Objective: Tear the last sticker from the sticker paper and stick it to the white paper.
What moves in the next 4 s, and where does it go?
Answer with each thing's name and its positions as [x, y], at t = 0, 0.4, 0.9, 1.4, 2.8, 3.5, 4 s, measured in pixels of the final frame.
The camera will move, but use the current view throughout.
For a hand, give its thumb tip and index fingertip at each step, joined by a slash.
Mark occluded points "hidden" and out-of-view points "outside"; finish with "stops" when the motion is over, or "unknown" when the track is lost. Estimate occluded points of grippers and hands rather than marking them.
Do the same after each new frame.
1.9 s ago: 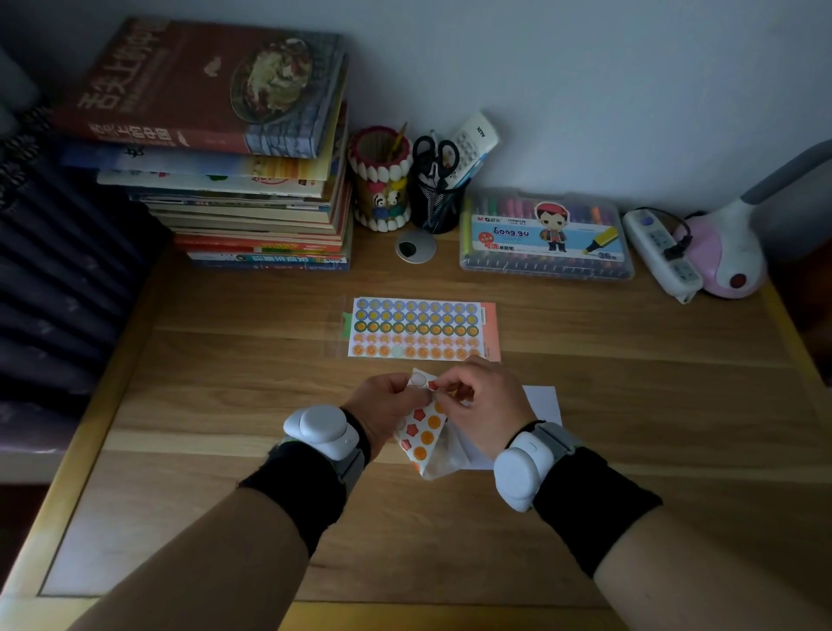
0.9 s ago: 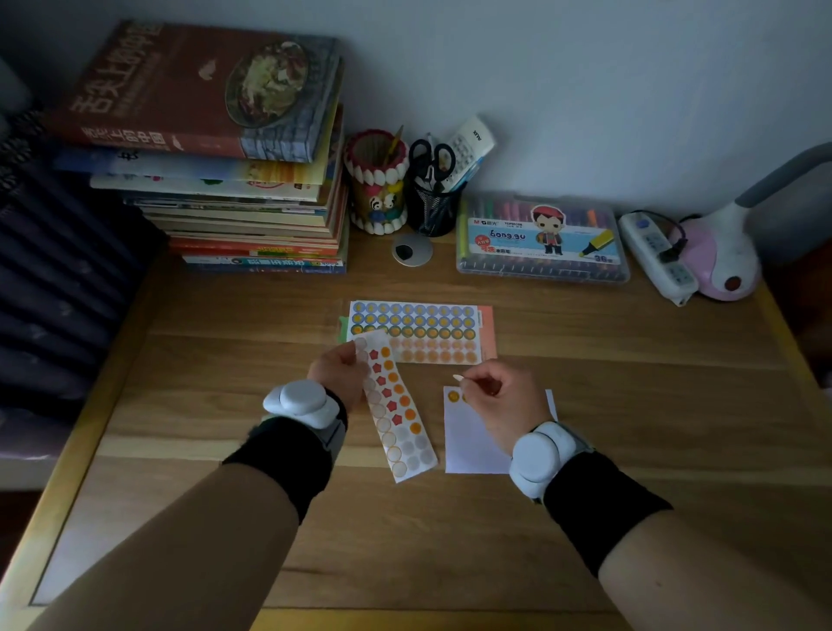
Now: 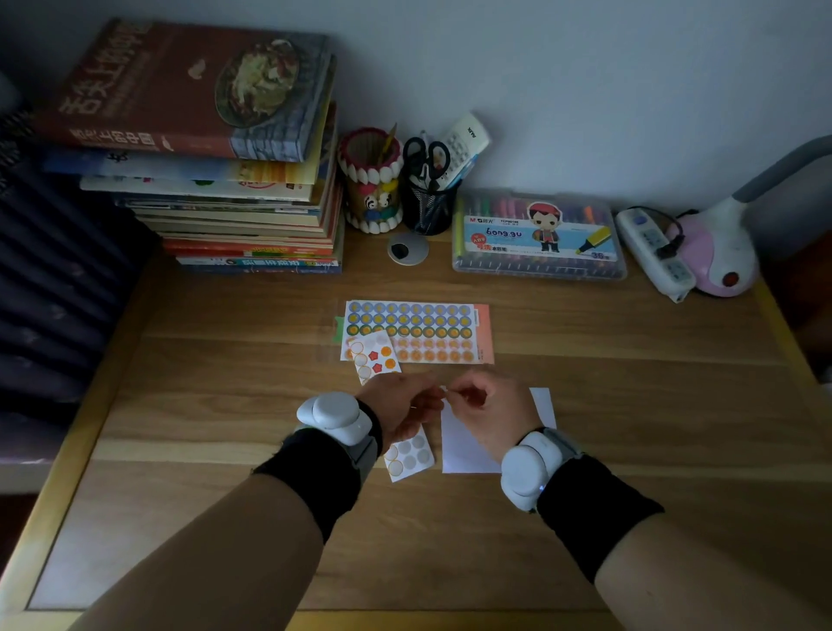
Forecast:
small red flower sticker: [443, 390] [445, 392] [463, 396] [475, 396] [510, 398] stops
left hand: [438, 376]/[443, 397] [441, 388]/[443, 395] [455, 387]/[463, 399] [466, 387]/[474, 398] [458, 427]/[451, 375] stops
right hand: [448, 394]/[447, 396] [460, 392]/[457, 395] [477, 399]/[476, 402] [475, 399]/[482, 402] [514, 395]/[510, 403] [513, 392]/[518, 403] [519, 392]/[529, 401]

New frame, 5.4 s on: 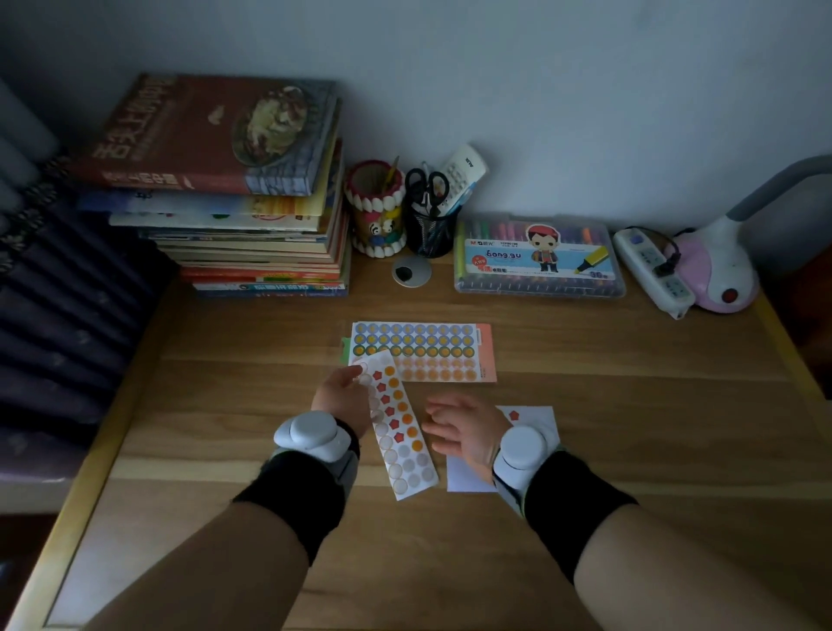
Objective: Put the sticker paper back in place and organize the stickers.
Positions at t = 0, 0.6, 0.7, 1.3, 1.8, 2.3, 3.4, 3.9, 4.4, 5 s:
narrow sticker strip with red flowers and orange dots: [397, 424] [388, 427] [391, 429] [473, 410] [481, 394] [449, 434] [469, 438] [458, 442] [452, 446] [454, 460]
clear packet of sticker sheets: [419, 353] [419, 353] [419, 353] [416, 352] [414, 353] [373, 369] [355, 371] [349, 365] [359, 366] [370, 368]
left hand: [360, 389]/[368, 368] [367, 404]/[379, 381] [377, 403]/[385, 382] [398, 384]/[409, 366] [390, 389]/[404, 370] [421, 395]/[428, 403] [410, 405]/[402, 397] [405, 379]/[400, 386] [410, 392]/[407, 391] [420, 411]/[417, 402]
right hand: [434, 416]/[424, 402] [400, 416]/[395, 396] [404, 419]/[396, 399] [475, 387]/[473, 372] [483, 377]/[479, 379] [444, 408]/[441, 413] [463, 406]/[457, 407] [446, 408]/[442, 413] [437, 414]/[434, 422] [432, 424]/[435, 438]

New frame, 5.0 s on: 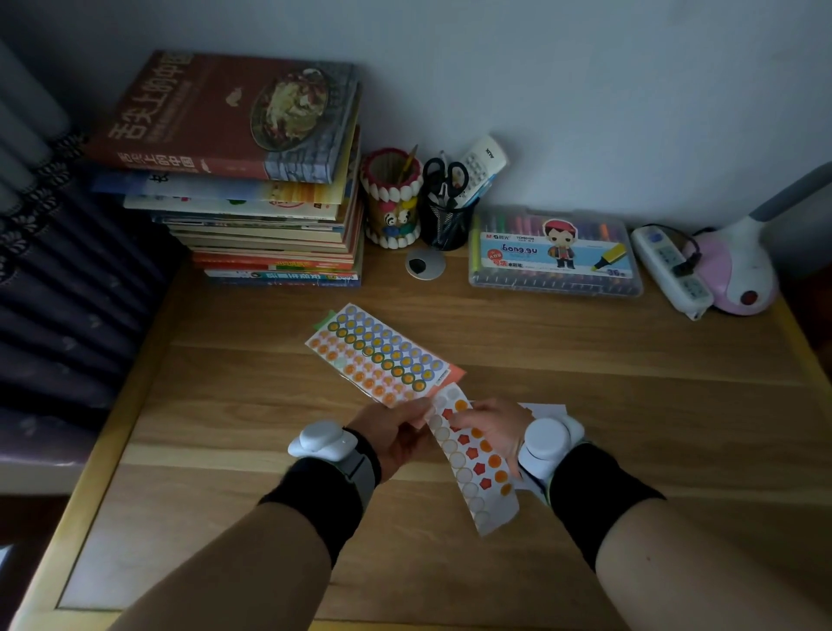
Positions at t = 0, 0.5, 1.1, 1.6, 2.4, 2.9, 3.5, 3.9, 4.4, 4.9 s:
narrow sticker strip with red flowers and orange dots: [473, 458] [475, 464] [474, 456] [447, 440] [463, 472] [466, 467] [462, 447] [460, 427] [454, 431] [439, 405]
clear packet of sticker sheets: [383, 360] [388, 360] [384, 359] [366, 350] [383, 349] [398, 357] [390, 352] [390, 353] [376, 359] [367, 359]
left hand: [434, 406]/[431, 396] [432, 408]/[427, 402] [431, 418]/[425, 399] [421, 387]/[353, 350] [425, 405]/[417, 406] [429, 410]/[424, 415] [411, 410]/[400, 401] [416, 398]/[366, 356] [409, 390]/[411, 386] [404, 393]/[403, 381]
right hand: [446, 419]/[449, 434] [446, 405]/[450, 425] [464, 399]/[456, 410] [451, 380]/[435, 391] [448, 413]/[445, 421] [441, 409]/[439, 420] [441, 407]/[445, 412] [454, 399]/[457, 387] [447, 403]/[447, 383] [450, 419]/[457, 419]

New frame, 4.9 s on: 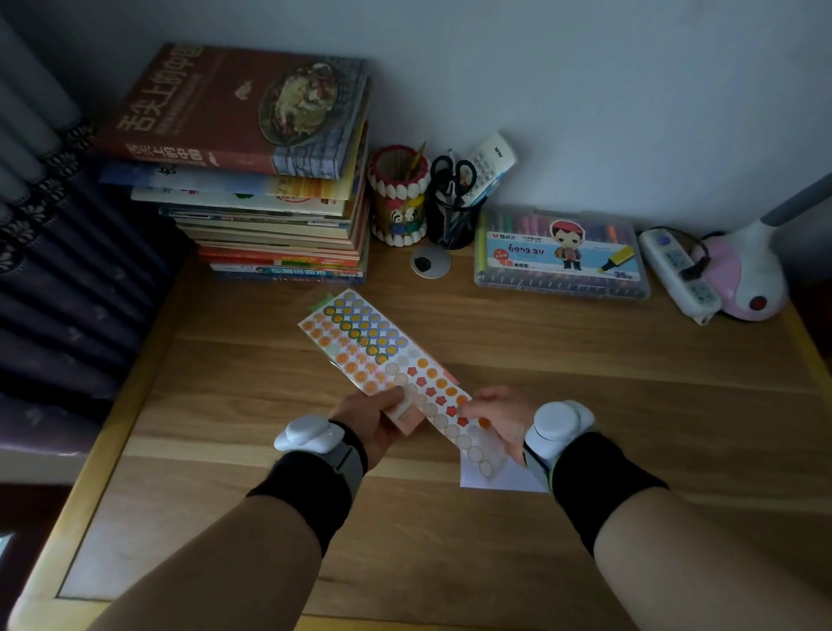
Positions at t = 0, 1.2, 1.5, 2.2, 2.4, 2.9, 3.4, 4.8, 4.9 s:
narrow sticker strip with red flowers and orange dots: [442, 405] [425, 386] [418, 374] [396, 349] [398, 351] [406, 358] [422, 338] [426, 330] [426, 330]
clear packet of sticker sheets: [370, 356] [372, 366] [366, 357] [379, 361] [380, 363] [393, 370] [412, 349] [414, 339] [414, 339]
small white paper sheet: [519, 446] [519, 446] [519, 446] [519, 446] [519, 446] [519, 446] [518, 446] [479, 440] [479, 440]
left hand: [407, 391]/[407, 380] [414, 401]/[415, 388] [408, 394]/[409, 383] [417, 397]/[417, 382] [418, 398]/[418, 384] [407, 385]/[406, 395] [425, 370]/[433, 370] [428, 455]/[424, 403] [428, 455]/[425, 402]
right hand: [453, 419]/[460, 419] [449, 409]/[459, 403] [457, 410]/[461, 408] [449, 399]/[459, 400] [449, 396]/[449, 398] [463, 389]/[465, 391] [509, 438]/[491, 437] [445, 439]/[422, 390] [445, 439]/[422, 390]

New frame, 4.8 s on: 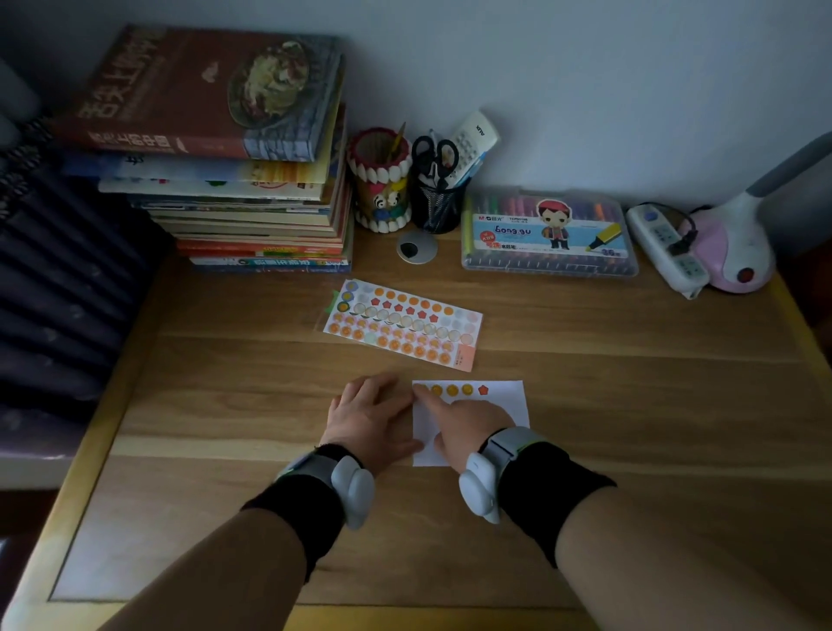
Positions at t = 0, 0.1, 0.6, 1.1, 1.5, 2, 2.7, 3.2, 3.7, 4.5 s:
right hand: [437, 424]/[412, 376] [437, 424]/[412, 376] [444, 419]/[424, 376] [445, 421]/[417, 383] [458, 417]/[430, 375] [454, 419]/[431, 376] [452, 418]/[429, 381] [471, 419]/[445, 379] stops

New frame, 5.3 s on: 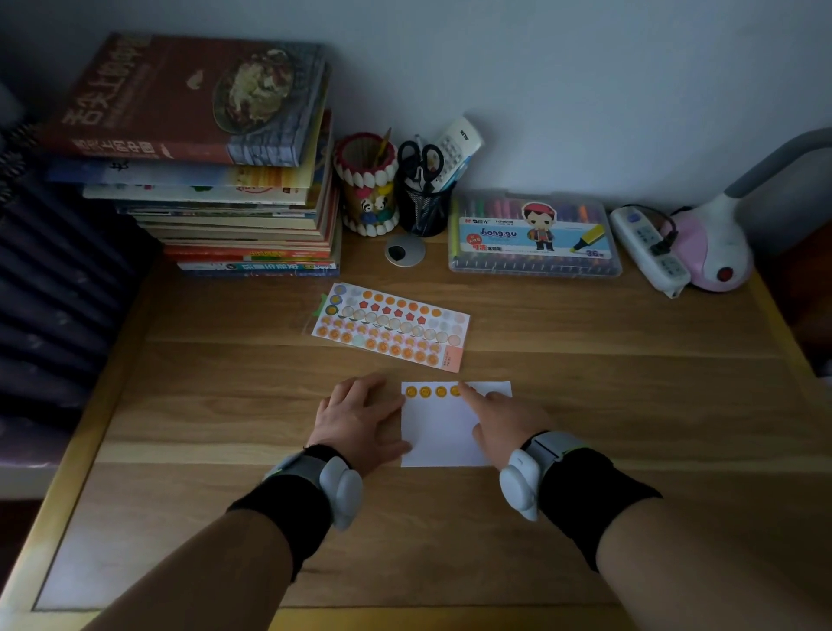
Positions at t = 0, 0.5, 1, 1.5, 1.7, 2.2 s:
right hand: [477, 414]/[458, 375] [466, 419]/[446, 381] [484, 417]/[465, 378] [489, 414]/[474, 375] [488, 422]/[475, 379] [459, 403]/[445, 356]

